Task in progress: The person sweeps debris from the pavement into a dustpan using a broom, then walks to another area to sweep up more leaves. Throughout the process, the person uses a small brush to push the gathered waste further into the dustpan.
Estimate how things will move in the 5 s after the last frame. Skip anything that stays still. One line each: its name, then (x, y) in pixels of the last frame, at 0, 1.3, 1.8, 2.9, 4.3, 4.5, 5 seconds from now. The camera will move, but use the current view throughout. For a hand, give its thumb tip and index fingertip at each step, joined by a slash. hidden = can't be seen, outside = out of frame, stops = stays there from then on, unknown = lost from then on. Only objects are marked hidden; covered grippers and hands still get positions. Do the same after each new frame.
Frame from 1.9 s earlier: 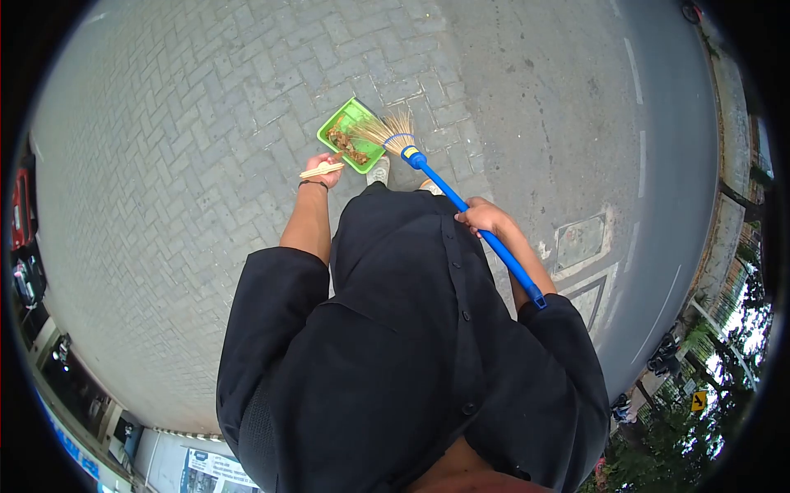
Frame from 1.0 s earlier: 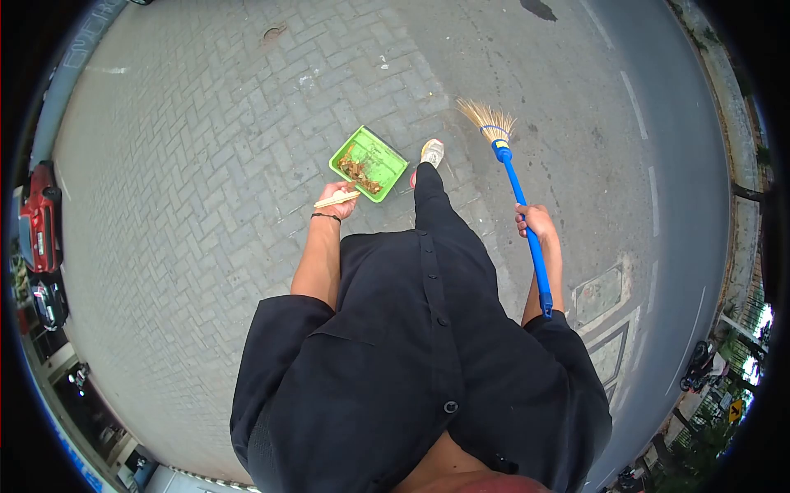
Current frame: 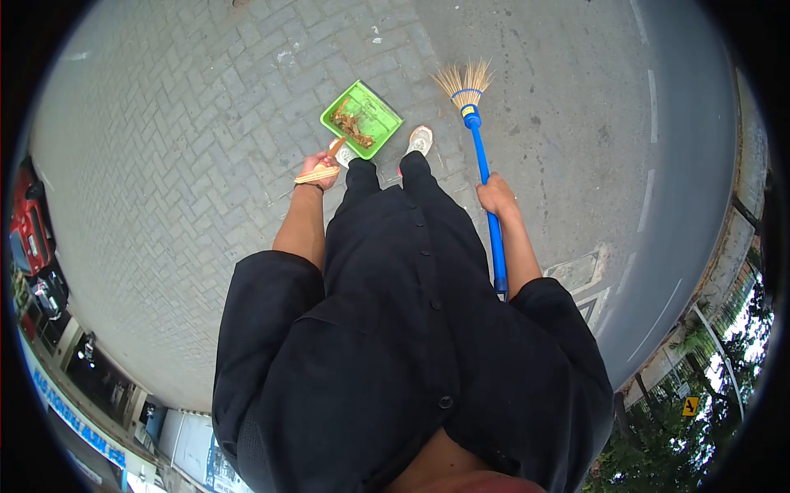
green dustpan with orange handle: (362, 120) (323, 141) (278, 152) (101, 117) (78, 77) (80, 59) (95, 35)
straw broom with blue handle: (480, 153) (409, 175) (421, 160) (299, 22) outside outside (115, 10)
pile of dry leaves: (352, 128) (314, 147) (276, 164) (104, 120) (78, 81) (78, 65) (92, 40)
left hand: (326, 151)/(334, 154) (321, 165)/(322, 164) (267, 204)/(272, 209) (116, 137)/(117, 134) (76, 97)/(76, 97) (73, 81)/(74, 81) (86, 53)/(87, 52)
right hand: (482, 185)/(488, 185) (421, 212)/(431, 214) (435, 201)/(439, 206) (306, 32)/(308, 33) outside/(148, 0) outside (108, 19)/(115, 14)

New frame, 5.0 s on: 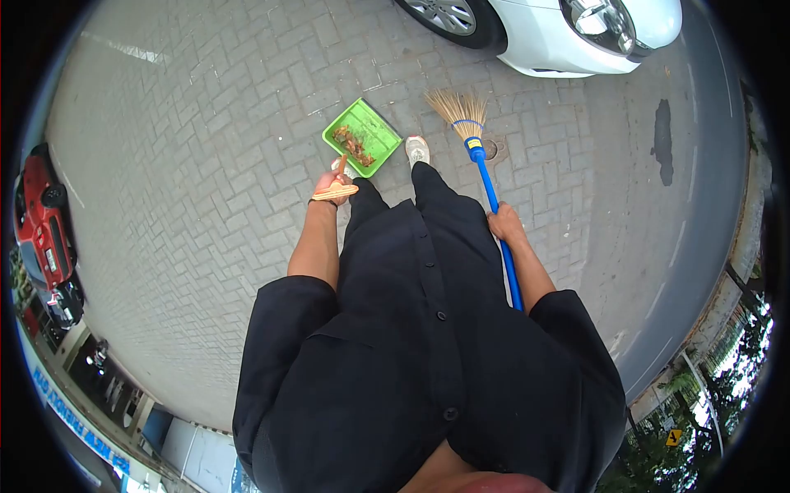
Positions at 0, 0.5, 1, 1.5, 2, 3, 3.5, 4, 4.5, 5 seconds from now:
green dustpan with orange handle: (362, 138) (329, 135) (316, 142) (310, 146) (295, 152) (221, 221) (226, 232) (214, 232) (159, 194) (102, 165)
straw broom with blue handle: (489, 187) (429, 179) (412, 166) (397, 156) (375, 178) (245, 154) (239, 197) (239, 160) (208, 116) (100, 99)
pile of dry leaves: (353, 145) (319, 141) (307, 149) (302, 154) (289, 160) (222, 229) (229, 239) (219, 240) (164, 201) (104, 169)
left hand: (340, 168)/(344, 169) (308, 165)/(314, 161) (304, 170)/(306, 173) (300, 173)/(301, 175) (294, 176)/(295, 176) (230, 239)/(231, 239) (238, 254)/(238, 254) (225, 247)/(227, 242) (167, 215)/(168, 215) (108, 185)/(110, 184)
right hand: (493, 212)/(501, 210) (432, 202)/(442, 199) (417, 192)/(426, 187) (407, 184)/(417, 178) (392, 209)/(402, 202) (251, 163)/(261, 154) (250, 204)/(255, 194) (243, 162)/(246, 164) (202, 121)/(203, 123) (101, 104)/(102, 101)

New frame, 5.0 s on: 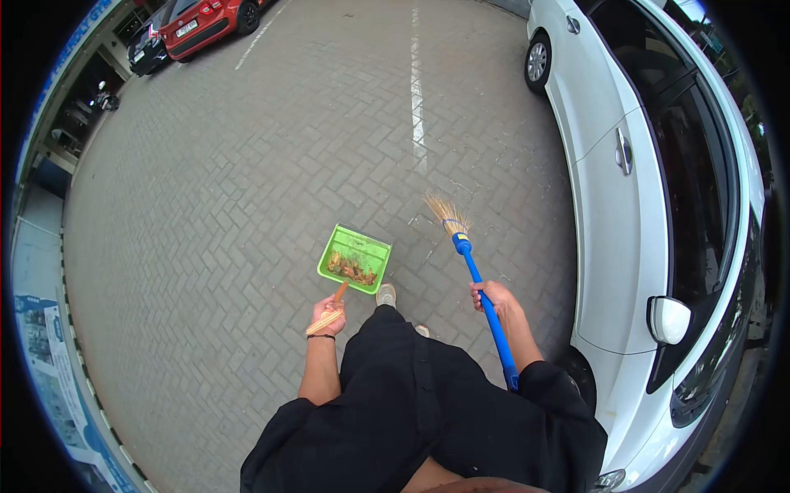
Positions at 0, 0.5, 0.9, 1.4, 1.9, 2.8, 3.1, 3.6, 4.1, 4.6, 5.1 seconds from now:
green dustpan with orange handle: (354, 259) (349, 144) (341, 79) (307, 41) (299, 30) (266, 17) (256, 22) (233, 23) (212, 39) (204, 44) (205, 44)
straw broom with blue handle: (476, 279) (460, 152) (444, 99) (380, 5) outside outside outside (253, 4) (230, 25) (228, 35) (227, 31)
pile of dry leaves: (351, 269) (350, 153) (340, 84) (308, 44) (302, 31) (268, 17) (260, 21) (235, 23) (213, 39) (204, 44) (204, 45)
left hand: (334, 293)/(336, 296) (338, 150)/(334, 151) (326, 95)/(327, 96) (308, 48)/(309, 48) (295, 32)/(294, 32) (267, 19)/(268, 18) (255, 24)/(255, 23) (231, 26)/(234, 25) (213, 39)/(215, 39) (200, 45)/(203, 43) (200, 46)/(203, 44)
right hand: (470, 284)/(476, 287) (466, 149)/(466, 154) (442, 104)/(440, 102) (383, 4)/(381, 4) outside outside outside (254, 4)/(256, 3) (236, 22)/(238, 21) (232, 33)/(235, 33) (229, 28)/(229, 27)

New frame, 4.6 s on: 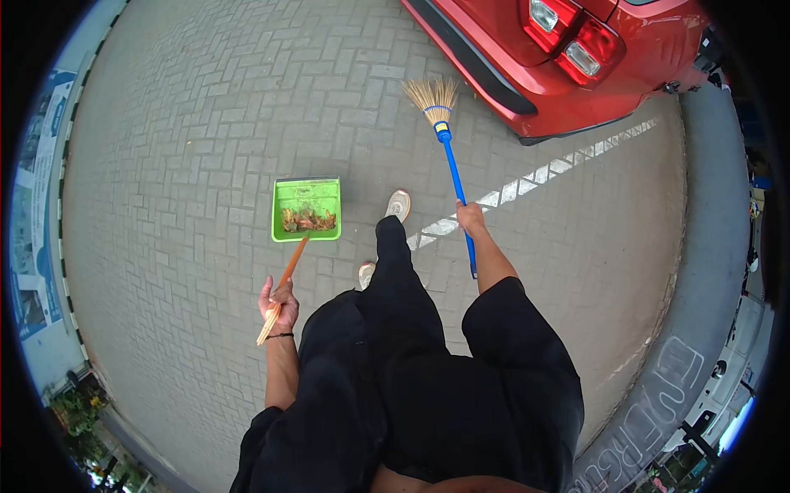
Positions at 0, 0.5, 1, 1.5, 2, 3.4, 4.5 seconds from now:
green dustpan with orange handle: (306, 210) (344, 118) (348, 125) (336, 133) (325, 140) (140, 201) (132, 188)
straw broom with blue handle: (453, 168) (466, 156) (469, 165) (439, 178) (404, 195) (162, 126) (133, 127)
pile of dry leaves: (307, 221) (339, 125) (338, 128) (326, 138) (316, 145) (141, 208) (133, 192)
small yellow leaf: hidden (464, 79) (464, 79) (358, 109) hidden hidden hidden
left hand: (267, 278)/(285, 278) (298, 168)/(314, 173) (314, 150)/(314, 155) (310, 156)/(311, 161) (305, 164)/(304, 169) (144, 219)/(144, 218) (135, 209)/(134, 205)
right hand: (460, 200)/(465, 214) (476, 194)/(474, 208) (464, 193)/(463, 211) (441, 220)/(451, 237) (419, 248)/(433, 264) (172, 128)/(176, 125) (135, 127)/(140, 120)

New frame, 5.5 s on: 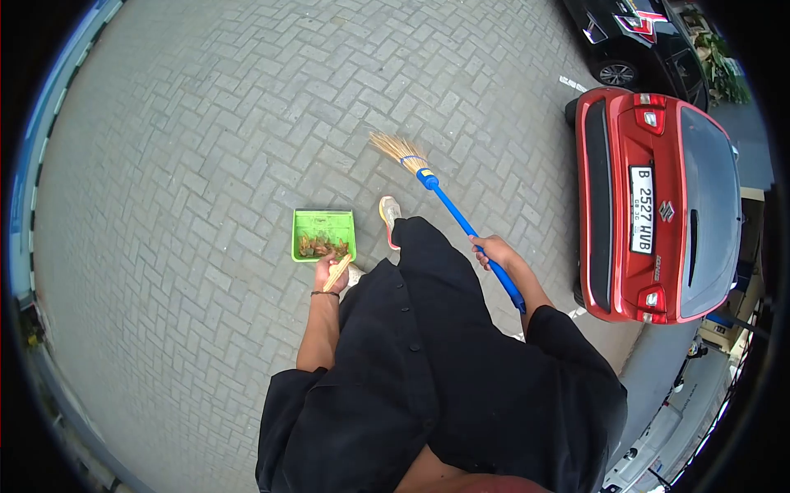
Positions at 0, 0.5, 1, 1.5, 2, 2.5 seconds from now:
green dustpan with orange handle: (323, 235) (407, 99) (489, 28) outside (556, 2) (576, 21)
straw broom with blue handle: (454, 213) (536, 176) (538, 124) (557, 71) (585, 61) (594, 62)
pile of dry leaves: (322, 246) (399, 104) (484, 30) outside (553, 1) (572, 20)
left hand: (333, 253)/(334, 253) (390, 114)/(392, 116) (468, 32)/(470, 34) outside outside (568, 15)/(568, 14)
right hand: (472, 238)/(476, 250) (532, 187)/(533, 198) (530, 127)/(531, 130) (560, 70)/(559, 70) (584, 60)/(584, 59) (597, 66)/(597, 63)

